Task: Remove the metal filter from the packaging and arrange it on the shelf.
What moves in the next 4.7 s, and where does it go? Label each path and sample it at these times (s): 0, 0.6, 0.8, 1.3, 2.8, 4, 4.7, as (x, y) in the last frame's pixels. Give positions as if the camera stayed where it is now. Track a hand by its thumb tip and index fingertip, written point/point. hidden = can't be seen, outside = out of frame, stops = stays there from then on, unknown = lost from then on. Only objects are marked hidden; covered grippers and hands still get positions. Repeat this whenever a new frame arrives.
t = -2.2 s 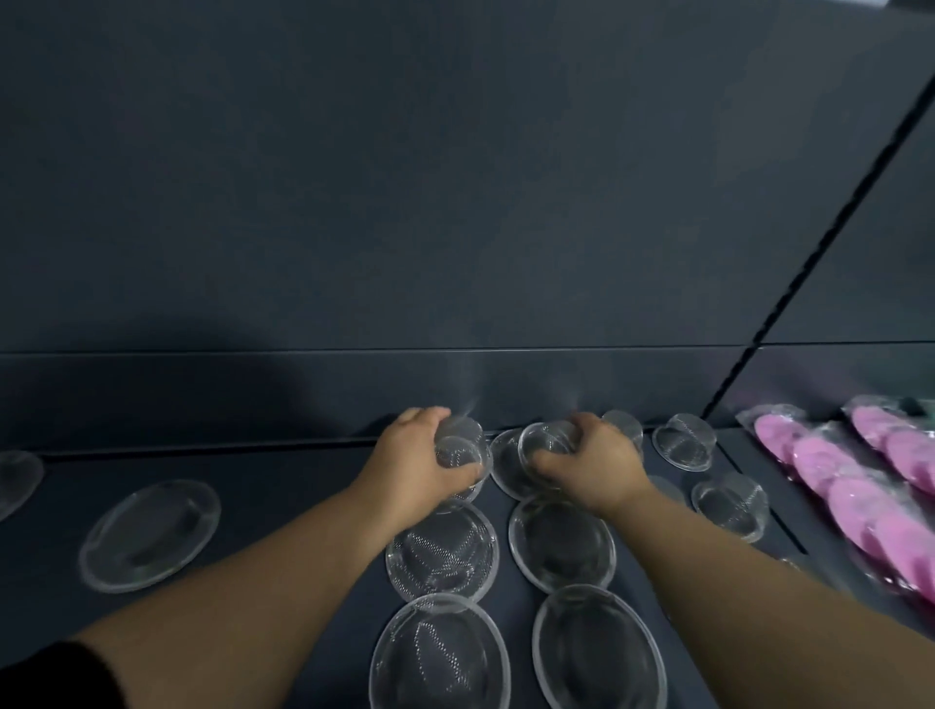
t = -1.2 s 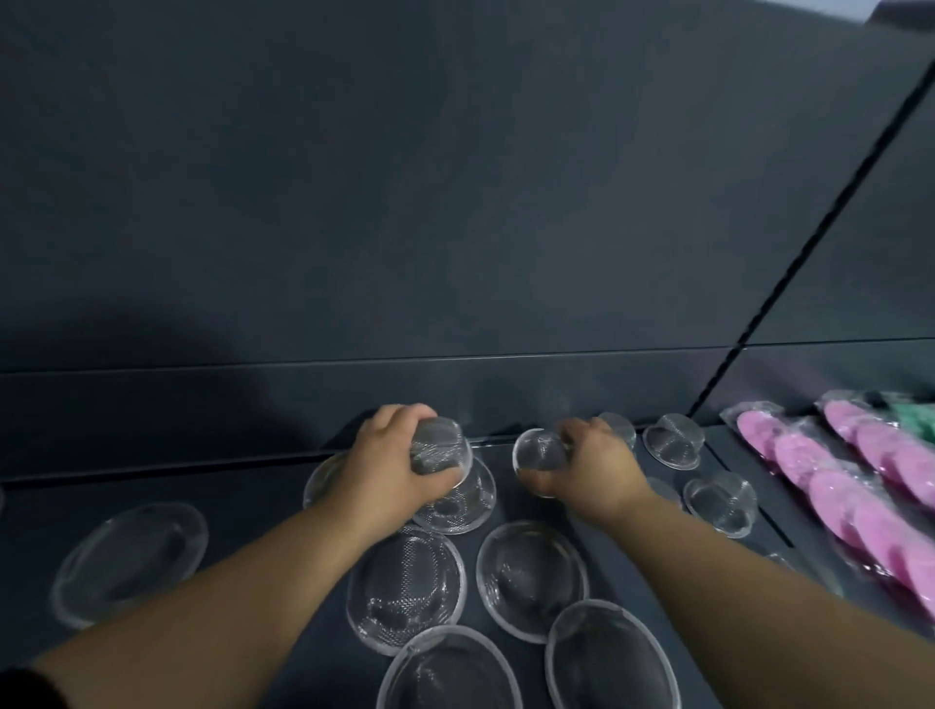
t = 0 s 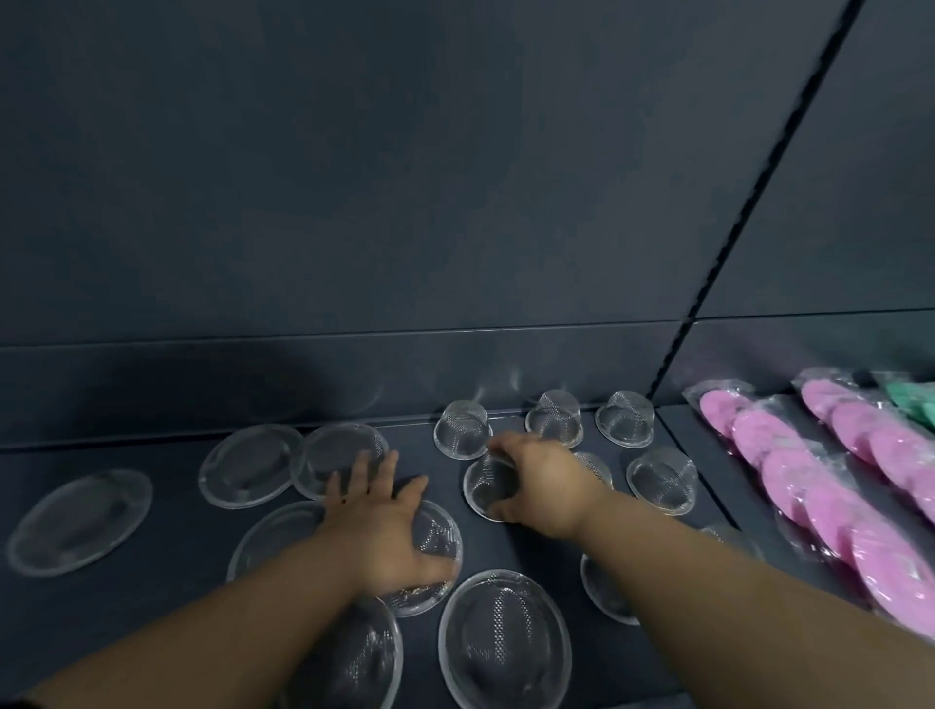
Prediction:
small cup-shaped mesh strainer: (492, 485) (507, 497) (495, 505) hidden (487, 502) stops
small cup-shaped mesh strainer: hidden hidden hidden outside outside (498, 632) (503, 612)
wide-rimmed mesh strainer: (80, 522) (80, 522) (80, 522) (80, 522) (38, 523) (604, 595) (361, 632)
wide-rimmed mesh strainer: (504, 642) (475, 636) (446, 657) (377, 646) (377, 646) (377, 646) (256, 681)
wide-rimmed mesh strainer: (411, 557) (377, 574) (377, 574) (304, 594) (285, 548) stops
left hand: (457, 562)/(425, 464) (507, 680)/(488, 548) (466, 703)/(463, 566) (358, 639)/(350, 533) outside (533, 650)/(494, 538) outside/(302, 587)
right hand: (490, 506)/(485, 438) (506, 524)/(499, 447) (496, 535)/(487, 458) (388, 525)/(390, 458) outside/(8, 475) (597, 636)/(599, 543) (323, 682)/(331, 569)

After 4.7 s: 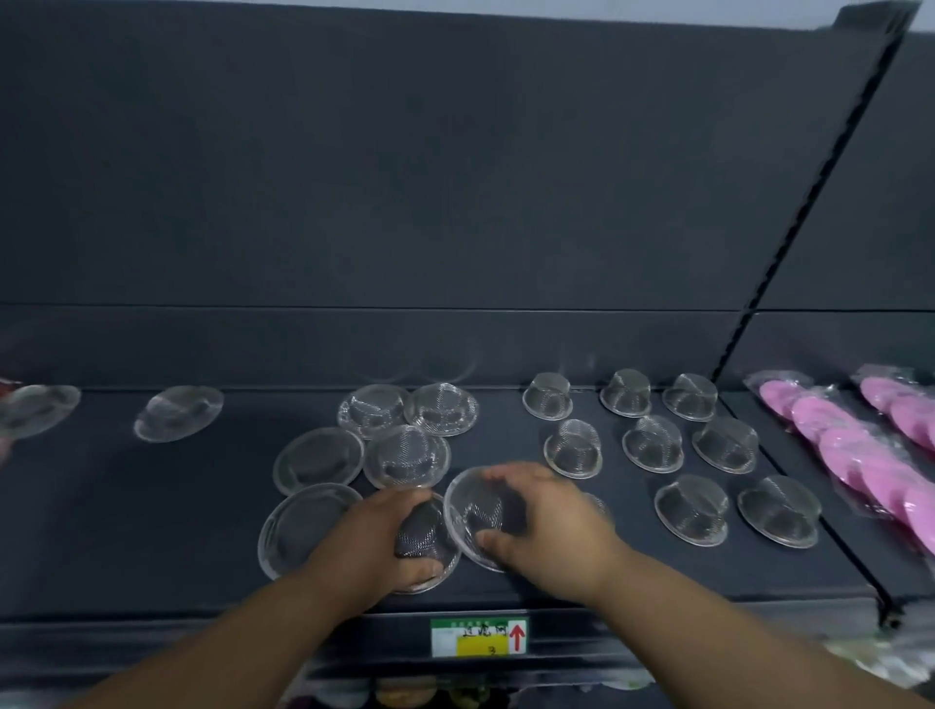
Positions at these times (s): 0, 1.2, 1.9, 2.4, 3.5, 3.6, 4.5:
wide-rimmed mesh strainer: (488, 516) (219, 512) (227, 529) (214, 539) stops
wide-rimmed mesh strainer: (413, 542) (391, 523) (436, 540) (468, 552) stops
wide-rimmed mesh strainer: (318, 462) (318, 462) (318, 462) (350, 472) (325, 461) stops
wide-rimmed mesh strainer: (406, 458) (406, 458) (404, 456) (454, 472) (471, 472) stops
wide-rimmed mesh strainer: (178, 412) (178, 412) (178, 412) (178, 412) (166, 413) (163, 419) (283, 411)
wide-rimmed mesh strainer: (37, 409) (37, 409) (37, 409) (37, 409) (65, 417) (70, 419) (234, 462)
left hand: (450, 566)/(441, 484) (223, 521)/(209, 467) (263, 497)/(256, 432) (345, 479)/(347, 424) (47, 412)/(46, 392) (55, 414)/(49, 390) (230, 466)/(237, 414)
right hand: (475, 529)/(475, 460) (341, 525)/(373, 468) (311, 485)/(350, 439) (393, 495)/(414, 445) (130, 430)/(164, 381) (130, 430)/(161, 387) (279, 423)/(295, 377)

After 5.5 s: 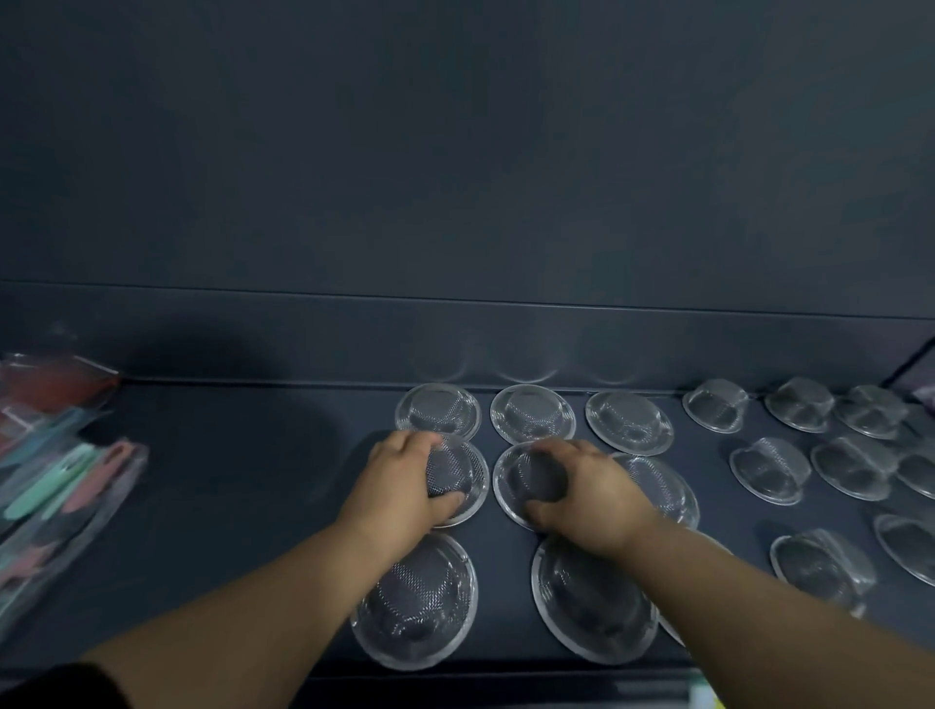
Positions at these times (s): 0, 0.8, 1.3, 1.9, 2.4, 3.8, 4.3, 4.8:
wide-rimmed mesh strainer: (415, 601) (440, 568) (449, 580) (406, 566) stops
wide-rimmed mesh strainer: (593, 599) (561, 581) (562, 587) (592, 583) (592, 581) (570, 595) stops
wide-rimmed mesh strainer: (656, 491) (656, 491) (656, 491) (635, 493) (645, 494) (675, 493) stops
left hand: (464, 488)/(441, 426) (481, 601)/(479, 510) (519, 586)/(495, 491) (657, 608)/(612, 506) (654, 563)/(585, 472) (589, 478)/(571, 421) (617, 487)/(575, 418) (651, 610)/(618, 533)
right hand: (522, 503)/(522, 440) (530, 588)/(552, 511) (568, 551)/(596, 505) (675, 514)/(671, 458) (670, 519)/(650, 459) (640, 426)/(643, 383) (660, 501)/(658, 441) (723, 636)/(690, 536)

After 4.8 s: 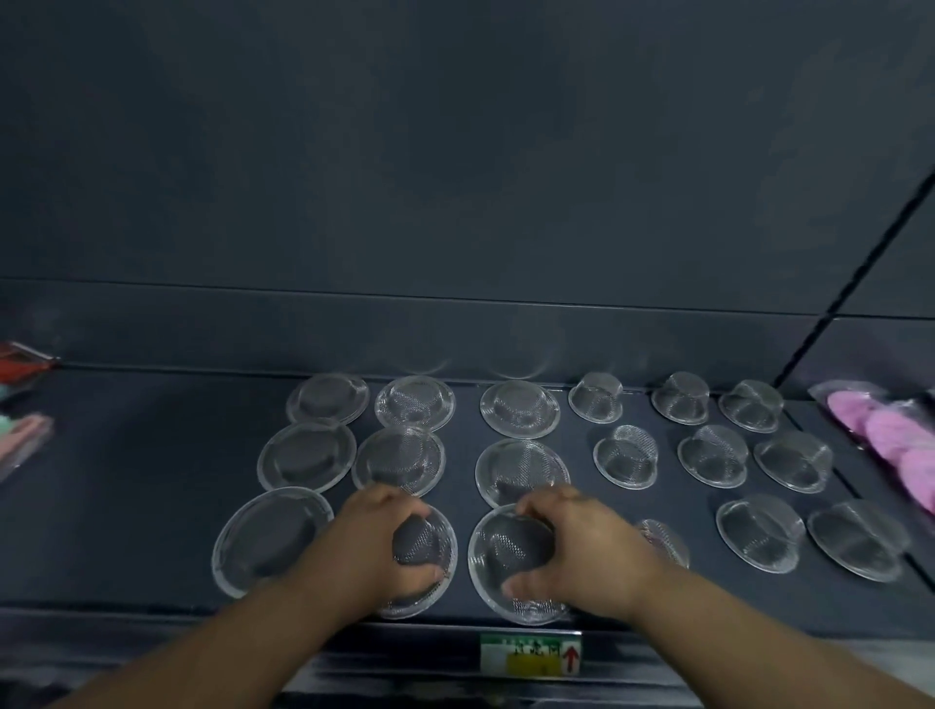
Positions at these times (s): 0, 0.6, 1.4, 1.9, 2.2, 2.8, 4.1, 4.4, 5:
small cup-shaped mesh strainer: (662, 545) (662, 545) (662, 545) (665, 570) (659, 559) (658, 548) (644, 553) (644, 553) (666, 552)
small cup-shaped mesh strainer: (760, 532) (760, 532) (758, 530) (762, 569) stops
small cup-shaped mesh strainer: (858, 539) (858, 539) (858, 539) (858, 539) (868, 537) (893, 531) (877, 579) stops
small cup-shaped mesh strainer: (793, 460) (793, 460) (793, 460) (793, 460) (793, 460) (793, 460) (790, 489) (793, 489) (798, 491)
wide-rimmed mesh strainer: (408, 558) (398, 553) (388, 549) stops
wide-rimmed mesh strainer: (520, 564) (503, 549) stops
left hand: (451, 572)/(443, 504) (454, 558)/(447, 484) (683, 591)/(675, 497) (699, 585)/(681, 507) (692, 573)/(670, 493) (696, 564)/(673, 487) (658, 463)/(651, 425) (658, 462)/(649, 423) (739, 542)/(686, 506)
right hand: (499, 593)/(510, 509) (520, 529)/(540, 480) (733, 540)/(742, 479) (781, 592)/(760, 519) (842, 527)/(851, 484) (868, 545)/(865, 503) (789, 491)/(776, 448) (723, 465)/(710, 399) (804, 504)/(781, 449)

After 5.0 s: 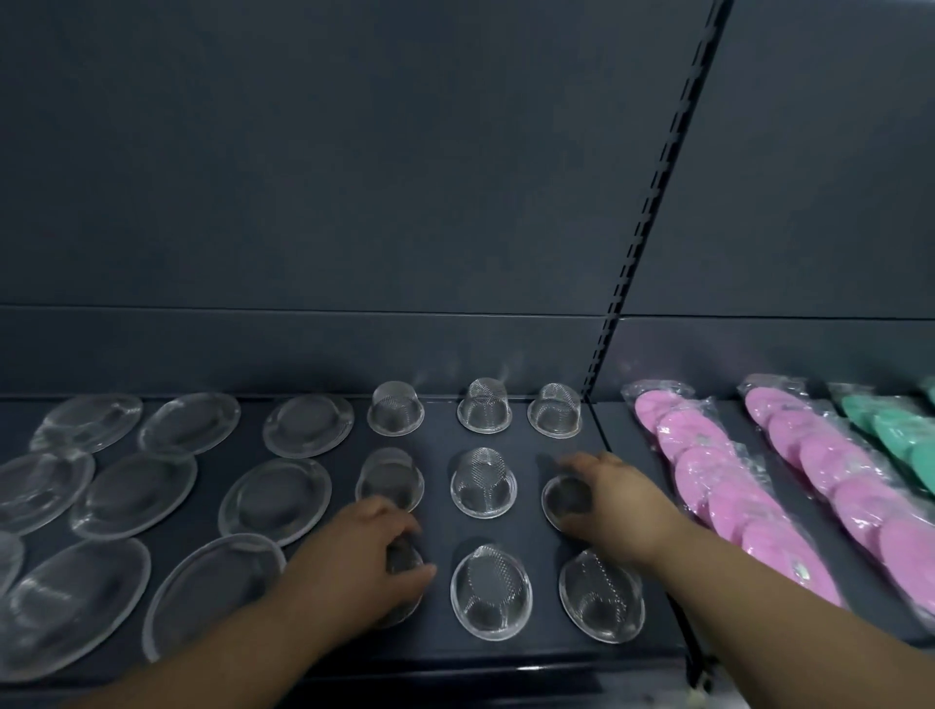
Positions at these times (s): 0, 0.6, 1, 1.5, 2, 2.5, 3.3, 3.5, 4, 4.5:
small cup-shaped mesh strainer: (392, 580) (367, 591) stops
wide-rimmed mesh strainer: (69, 607) (69, 607) (69, 607) (69, 607) (67, 615) (79, 598) (43, 613) stops
wide-rimmed mesh strainer: (133, 494) (133, 494) (133, 494) (133, 494) (133, 494) (133, 494) (138, 493) (159, 491) (173, 503) (186, 504)
left hand: (435, 569)/(427, 526) (527, 619)/(519, 520) (529, 631)/(511, 525) (98, 590)/(76, 524) (52, 641)/(93, 541) (80, 620)/(117, 535) (119, 515)/(118, 442) (145, 492)/(152, 436) (159, 495)/(161, 444) (196, 458)/(195, 414)
right hand: (557, 516)/(553, 457) (573, 627)/(570, 535) (562, 606)/(567, 503) (279, 611)/(297, 521) (150, 632)/(183, 542) (181, 620)/(196, 539) (177, 549)/(227, 478) (222, 507)/(262, 452) (229, 502)/(275, 449) (222, 464)/(298, 435)

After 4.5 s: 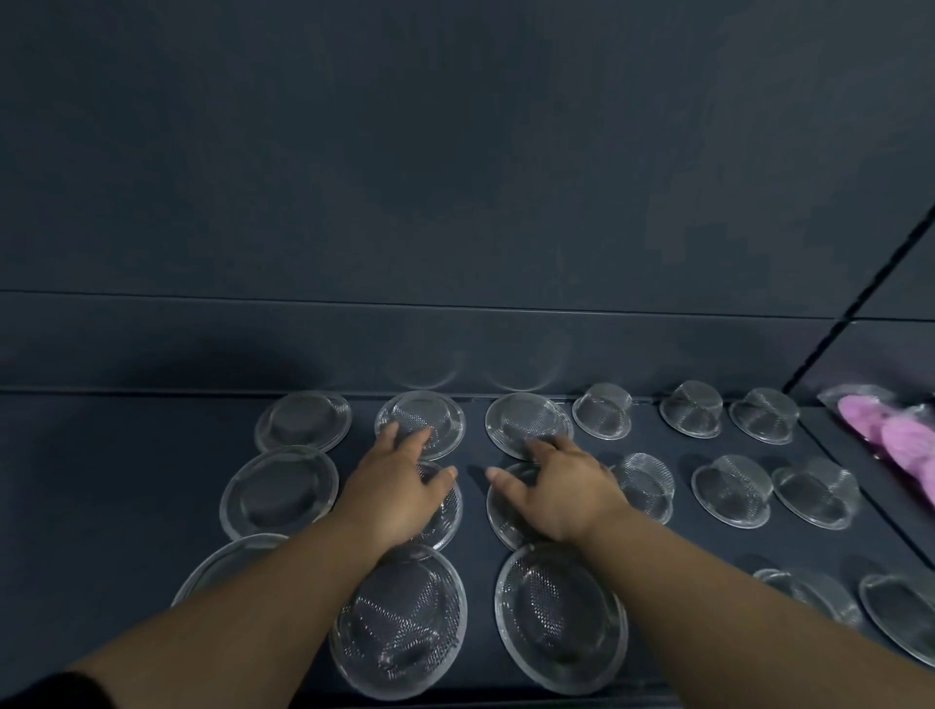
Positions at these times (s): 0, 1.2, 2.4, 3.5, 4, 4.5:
small cup-shaped mesh strainer: (690, 604) (690, 604) (690, 604) (690, 604) (690, 604) (672, 625)
wide-rimmed mesh strainer: (229, 573) (229, 573) (275, 598) (257, 614) stops
wide-rimmed mesh strainer: (399, 621) (407, 627) (399, 618) (418, 622) (430, 621) (439, 637)
wide-rimmed mesh strainer: (561, 617) (562, 598) (607, 599) (607, 599) (548, 596) (540, 591)
left hand: (455, 461)/(428, 414) (456, 591)/(431, 526) (286, 608)/(290, 522) (384, 541)/(369, 455) (494, 618)/(497, 548) (627, 627)/(609, 538)
right hand: (486, 468)/(523, 436) (545, 625)/(542, 539) (361, 619)/(391, 549) (438, 555)/(470, 485) (559, 633)/(559, 538) (672, 640)/(654, 551)

